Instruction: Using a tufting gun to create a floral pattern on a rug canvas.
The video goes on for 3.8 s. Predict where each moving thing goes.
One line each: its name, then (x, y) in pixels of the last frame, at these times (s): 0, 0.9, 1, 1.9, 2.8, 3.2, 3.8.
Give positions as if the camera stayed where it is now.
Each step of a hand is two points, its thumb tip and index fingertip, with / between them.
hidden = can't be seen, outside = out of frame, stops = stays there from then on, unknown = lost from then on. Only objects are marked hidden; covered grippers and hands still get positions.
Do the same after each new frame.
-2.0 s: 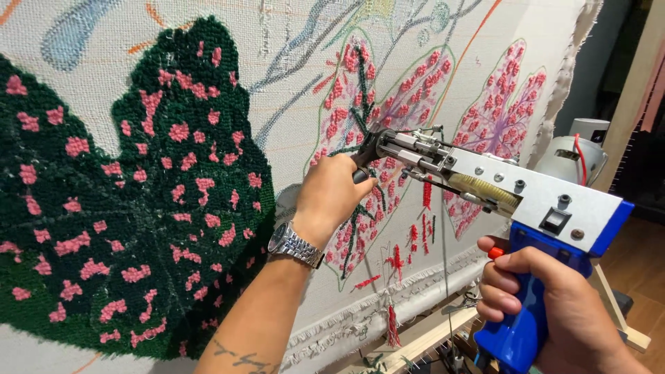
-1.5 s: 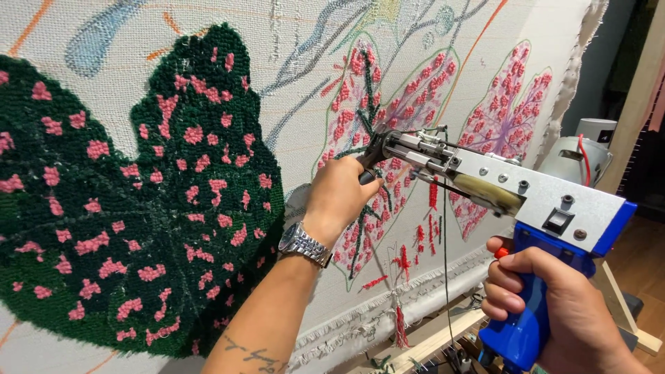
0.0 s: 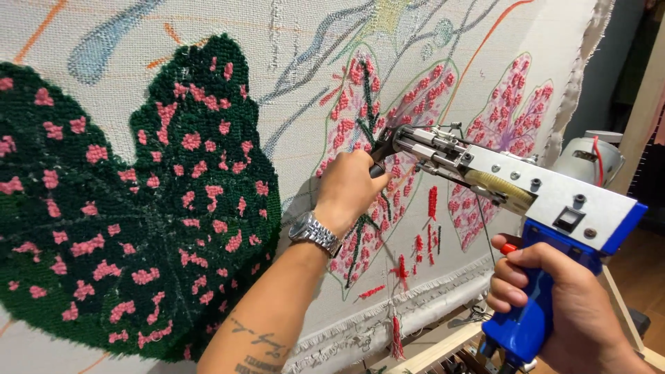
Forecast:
silver tufting gun with blue handle: (516, 187) (509, 184) (512, 185) (586, 259) (613, 231) (632, 220) (653, 228)
left hand: (392, 175)/(373, 179) (391, 170)/(376, 171) (391, 171)/(376, 169) (396, 159)/(387, 141) (404, 155)/(400, 141) (417, 174)/(412, 173) (433, 190)/(417, 160)
right hand: (515, 255)/(493, 245) (509, 255)/(502, 257) (511, 256)/(513, 271) (650, 332)/(619, 299) (621, 312)/(597, 292) (636, 324)/(616, 302) (658, 332)/(633, 311)

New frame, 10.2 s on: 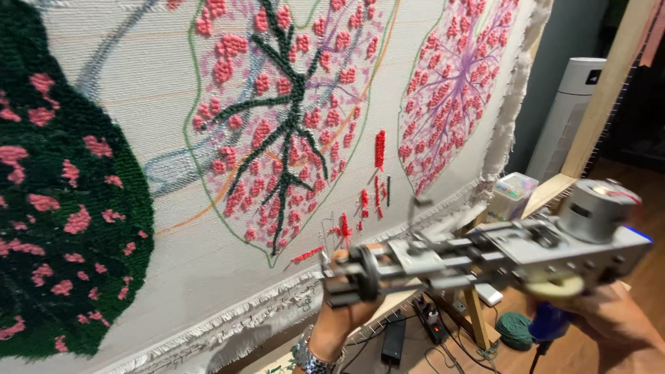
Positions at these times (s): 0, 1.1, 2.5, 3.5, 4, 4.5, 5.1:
silver tufting gun with blue handle: (509, 262) (493, 254) (459, 224) (478, 229) (479, 228) stops
left hand: (388, 268)/(382, 262) (371, 250)/(362, 249) (339, 238)/(341, 261) (355, 256)/(340, 244) (356, 257)/(347, 245) (371, 256)/(365, 279) (372, 263)/(365, 285)

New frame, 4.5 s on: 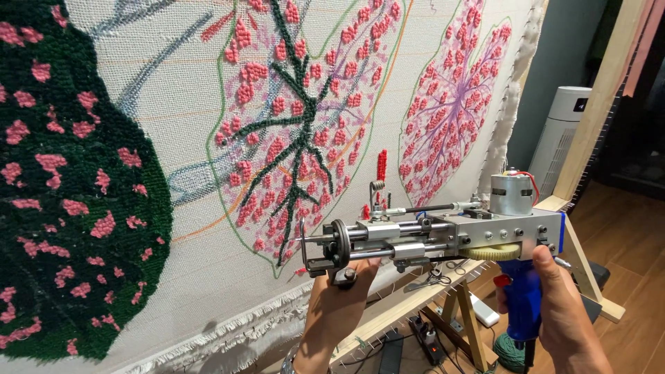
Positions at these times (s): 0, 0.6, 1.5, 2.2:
left hand: (375, 260)/(369, 284) (376, 267)/(369, 289) (379, 263)/(371, 288) (377, 262)/(382, 268)

